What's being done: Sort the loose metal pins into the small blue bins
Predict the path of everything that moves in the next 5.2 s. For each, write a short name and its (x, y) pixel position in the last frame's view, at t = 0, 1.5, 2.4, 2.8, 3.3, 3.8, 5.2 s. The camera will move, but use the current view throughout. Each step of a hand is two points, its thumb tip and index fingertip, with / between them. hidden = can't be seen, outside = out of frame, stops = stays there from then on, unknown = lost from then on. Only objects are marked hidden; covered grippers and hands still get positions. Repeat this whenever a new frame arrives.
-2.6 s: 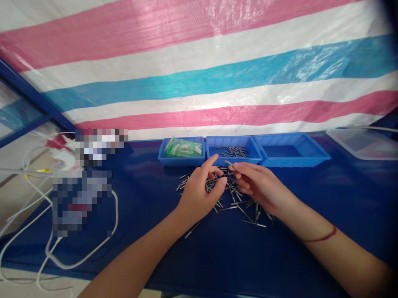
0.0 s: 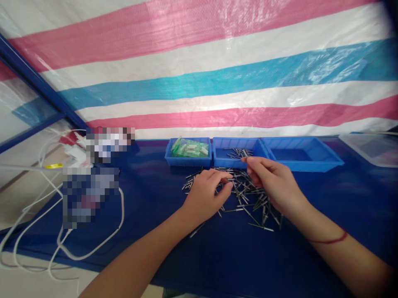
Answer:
left hand: (232, 185)/(233, 179) (232, 190)/(229, 190) (229, 188)/(227, 187) (227, 188)/(230, 185) (227, 189)/(225, 189) (211, 181)/(214, 181) (225, 189)/(221, 189)
right hand: (247, 159)/(243, 164) (239, 170)/(234, 175) (237, 174)/(233, 179) (236, 176)/(231, 181) (236, 175)/(231, 180) (243, 174)/(236, 176) (233, 183)/(227, 186)

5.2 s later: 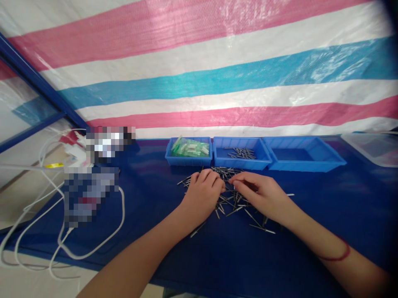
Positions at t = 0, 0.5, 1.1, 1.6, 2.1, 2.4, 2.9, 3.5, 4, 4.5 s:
small metal pin: hidden (229, 183) (230, 182) (231, 182) (243, 168) (249, 152) hidden hidden hidden hidden
left hand: (225, 189)/(222, 189) (229, 183)/(228, 179) (229, 182)/(229, 181) (228, 183)/(229, 185) (227, 183)/(228, 178) (230, 189)/(231, 188) (226, 197)/(224, 194) (221, 197)/(222, 195) (220, 196)/(218, 197) (227, 186)/(227, 189)
right hand: (234, 183)/(228, 186) (231, 188)/(224, 188) (231, 187)/(225, 187) (235, 187)/(235, 190) (248, 166)/(246, 170) (254, 156)/(254, 151) (256, 160)/(252, 154) (243, 170)/(242, 168) (239, 176)/(235, 174) (231, 188)/(226, 189)

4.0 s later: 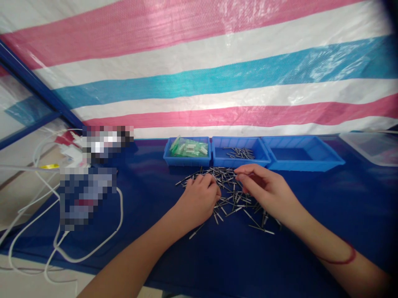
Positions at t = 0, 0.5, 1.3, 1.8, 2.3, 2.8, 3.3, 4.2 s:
small metal pin: hidden (228, 184) (230, 181) (227, 182) (246, 151) hidden hidden hidden
left hand: (219, 197)/(217, 197) (226, 186)/(226, 190) (226, 183)/(229, 182) (224, 180)/(224, 189) (223, 183)/(225, 178) (198, 183)/(204, 184) (214, 196)/(215, 195) (216, 193)/(215, 194)
right hand: (238, 177)/(234, 174) (230, 188)/(224, 190) (232, 187)/(231, 183) (233, 188)/(228, 185) (249, 158)/(247, 151) (247, 164)/(243, 158) (238, 177)/(234, 170) (231, 185)/(227, 181)

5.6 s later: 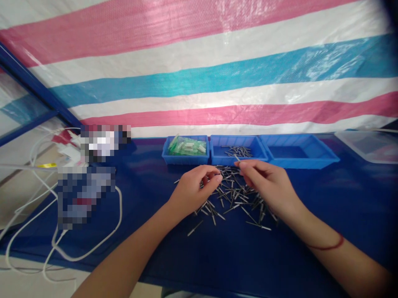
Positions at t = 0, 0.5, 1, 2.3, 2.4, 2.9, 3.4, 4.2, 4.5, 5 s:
small metal pin: hidden hidden hidden (227, 185) (227, 184) (225, 185) (235, 152) hidden hidden hidden
left hand: (220, 178)/(220, 176) (201, 185)/(205, 186) (205, 187)/(202, 188) (232, 192)/(230, 198) (233, 192)/(229, 200) (231, 192)/(225, 196) (213, 174)/(214, 171) (208, 190)/(203, 192) (210, 187)/(208, 188) (224, 182)/(226, 185)
right hand: (241, 164)/(235, 166) (241, 165)/(235, 166) (234, 175)/(227, 177) (230, 185)/(228, 183) (230, 186)/(230, 186) (230, 189)/(223, 184) (239, 157)/(233, 162) (232, 178)/(225, 181) (226, 188)/(219, 190) (225, 188)/(223, 192)

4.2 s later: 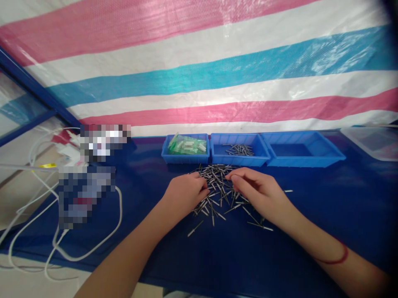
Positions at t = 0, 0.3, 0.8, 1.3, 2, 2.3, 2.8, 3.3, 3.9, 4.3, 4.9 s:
small metal pin: hidden hidden (225, 184) (228, 181) (228, 184) (227, 179) (240, 149) hidden hidden hidden hidden
left hand: (208, 190)/(203, 192) (210, 187)/(208, 188) (223, 183)/(226, 185) (226, 183)/(225, 185) (232, 189)/(231, 192) (224, 183)/(221, 183) (208, 175)/(207, 176) (208, 202)/(205, 200) (198, 194)/(200, 195) (200, 199)/(198, 202) (200, 199)/(193, 200)
right hand: (232, 178)/(225, 181) (226, 188)/(219, 190) (225, 189)/(223, 192) (230, 182)/(230, 182) (232, 186)/(227, 185) (233, 183)/(226, 181) (251, 150)/(242, 152) (247, 162)/(239, 167) (235, 173)/(229, 180) (234, 175)/(227, 183) (232, 177)/(225, 186)

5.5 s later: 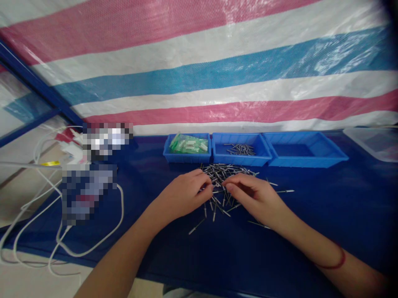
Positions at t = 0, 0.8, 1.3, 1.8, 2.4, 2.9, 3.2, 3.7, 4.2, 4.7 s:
small metal pin: hidden (226, 182) (227, 186) (236, 161) hidden hidden hidden hidden hidden hidden
left hand: (212, 187)/(210, 193) (228, 188)/(226, 194) (232, 191)/(225, 195) (219, 178)/(217, 184) (211, 183)/(210, 183) (213, 181)/(209, 181) (207, 176)/(206, 177) (221, 182)/(218, 179) (226, 180)/(226, 179) (226, 183)/(230, 186)
right hand: (226, 186)/(223, 190) (230, 186)/(226, 186) (231, 188)/(227, 187) (241, 165)/(235, 169) (250, 158)/(240, 164) (241, 166)/(233, 173) (229, 181)/(223, 181) (228, 185)/(225, 188) (230, 183)/(225, 186) (233, 186)/(231, 185)

